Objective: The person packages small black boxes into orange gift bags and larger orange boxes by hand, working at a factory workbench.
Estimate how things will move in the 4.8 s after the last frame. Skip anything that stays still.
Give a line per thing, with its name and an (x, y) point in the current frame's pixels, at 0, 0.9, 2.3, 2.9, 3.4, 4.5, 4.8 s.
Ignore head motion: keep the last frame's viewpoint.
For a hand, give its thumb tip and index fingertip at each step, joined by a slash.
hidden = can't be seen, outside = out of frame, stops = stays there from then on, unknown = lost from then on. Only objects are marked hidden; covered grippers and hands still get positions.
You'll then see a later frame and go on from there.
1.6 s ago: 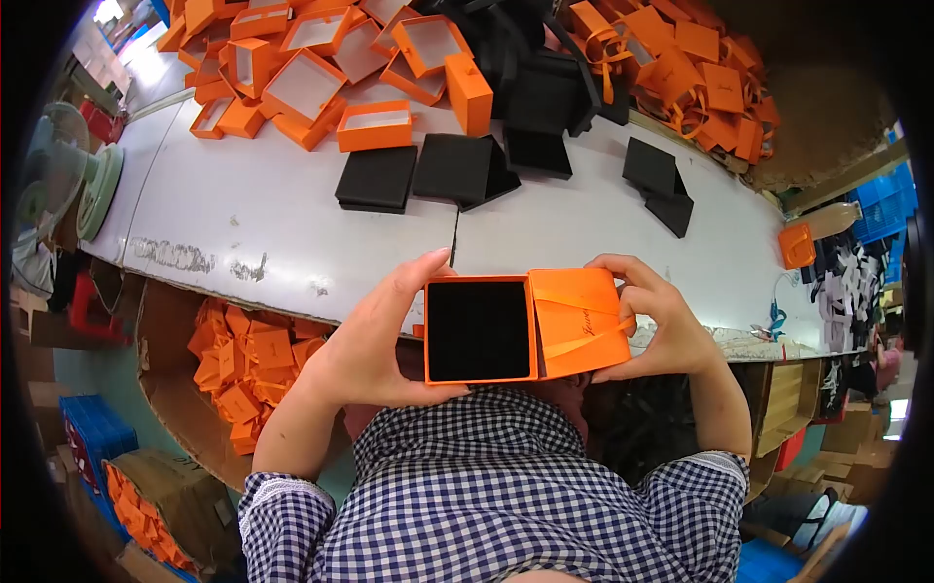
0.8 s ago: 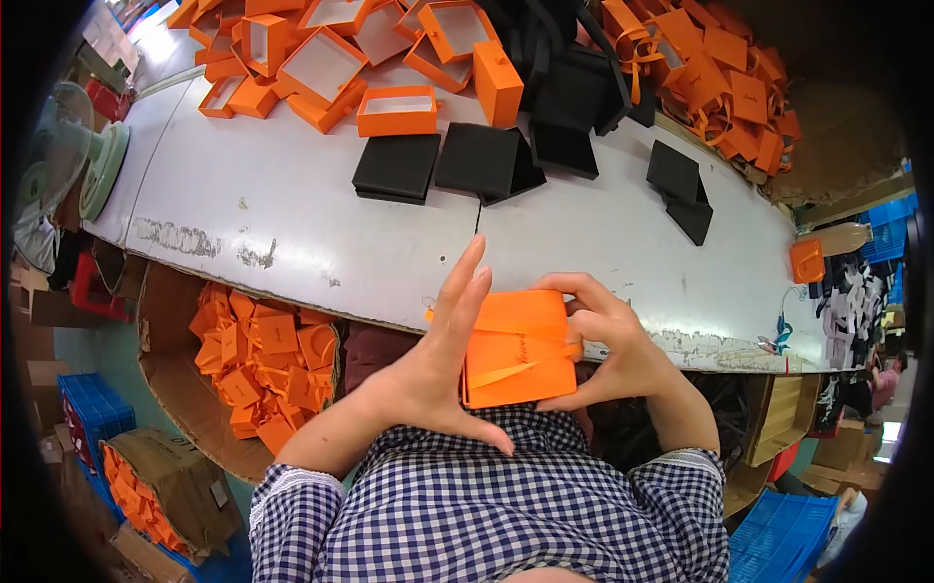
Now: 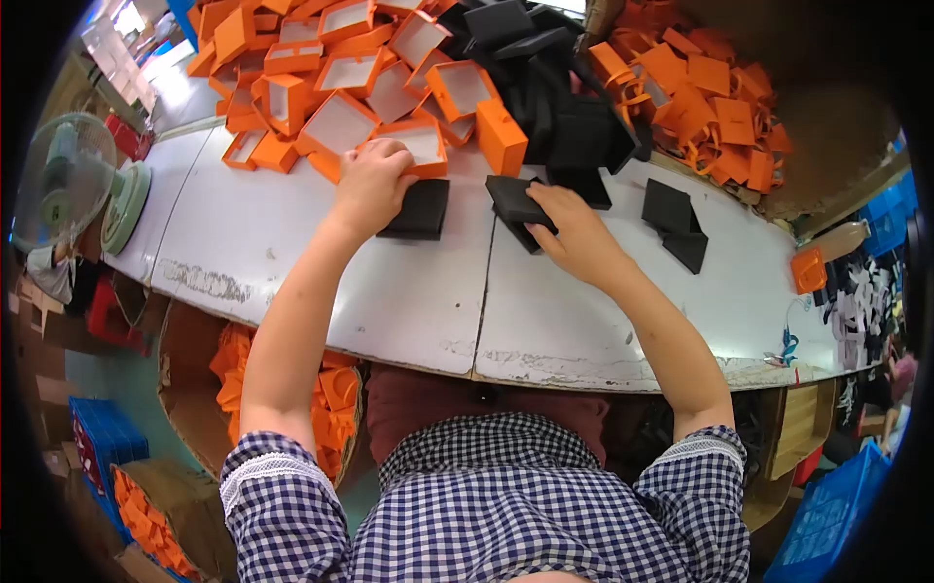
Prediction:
orange box tray: (410, 149) (514, 333) (531, 340) (488, 325) (488, 330) (468, 347) (515, 378)
black square foam insert: (520, 200) (515, 332) (530, 341) (487, 325) (488, 330) (467, 347) (514, 378)
orange box sleeve with ribbon handles: hidden hidden (637, 344) (619, 333) (626, 350) (616, 357) (595, 368)
left hand: (409, 182)/(404, 167) (509, 373)/(510, 303) (525, 370)/(553, 327) (478, 365)/(479, 295) (475, 377)/(458, 296) (454, 402)/(438, 330) (494, 428)/(501, 343)
right hand: (531, 228)/(531, 191) (534, 331)/(537, 315) (644, 338)/(673, 298) (611, 373)/(630, 299) (612, 315)/(622, 299) (622, 401)/(655, 364) (611, 415)/(641, 370)

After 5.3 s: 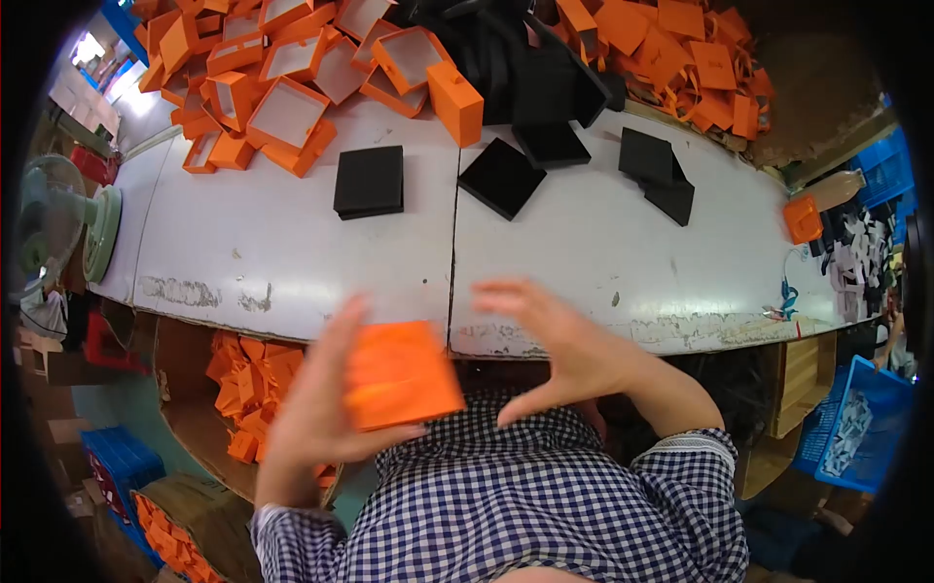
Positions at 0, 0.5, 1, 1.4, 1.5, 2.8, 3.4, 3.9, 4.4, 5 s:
orange box tray: (289, 114) (295, 108) (502, 297) (509, 299) (508, 298) (482, 302) (490, 309) (466, 325) (510, 333) hidden
black square foam insert: (502, 178) (519, 213) (501, 298) (508, 299) (509, 297) (481, 301) (490, 309) (466, 325) (509, 333) hidden
orange box sleeve with ribbon handles: hidden hidden hidden hidden hidden (607, 310) (601, 298) (611, 305) (603, 307) (495, 354)
left hand: (419, 441)/(363, 304) (311, 135)/(273, 81) (495, 349)/(465, 229) (497, 346)/(526, 310) (501, 343)/(539, 325) (493, 353)/(484, 319) (476, 359)/(491, 261) (460, 367)/(455, 296) (497, 400)/(484, 272) (501, 416)/(472, 282)
right hand: (502, 408)/(490, 331) (522, 254)/(535, 212) (503, 345)/(498, 277) (596, 232)/(611, 183) (658, 103)/(698, 78) (572, 358)/(567, 293) (575, 286)/(585, 246) (576, 243)/(580, 242) (611, 360)/(644, 317) (514, 410)/(512, 336)

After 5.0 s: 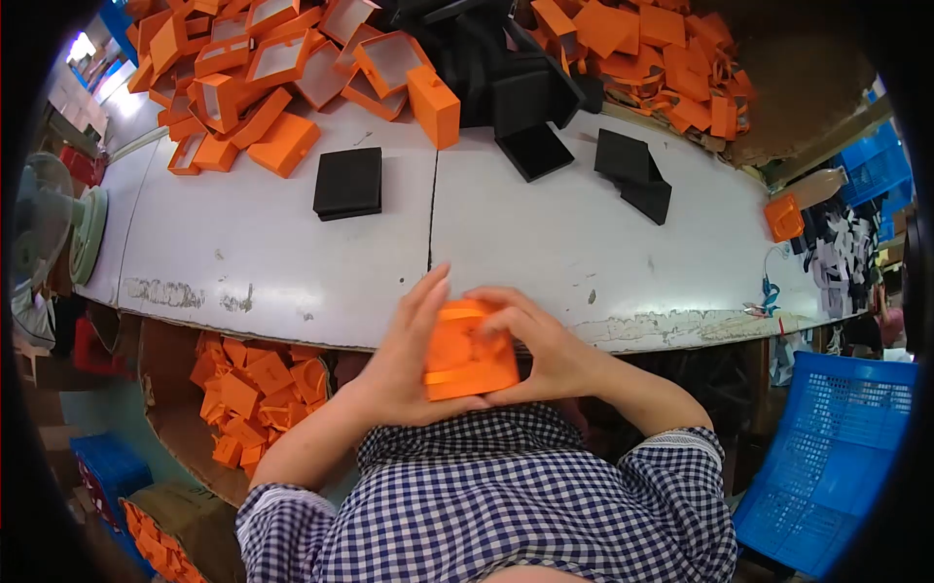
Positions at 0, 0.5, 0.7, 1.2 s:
orange box tray: (285, 144) (289, 142) (293, 134) (433, 288)
black square foam insert: (622, 156) (577, 142) (594, 137) (631, 139)
left hand: (478, 412)/(445, 278) (308, 168)/(268, 131) (304, 154)/(269, 126) (375, 246)/(417, 252)
right hand: (490, 406)/(487, 333) (572, 165)/(591, 129) (594, 159)/(604, 132) (636, 142)/(647, 119)

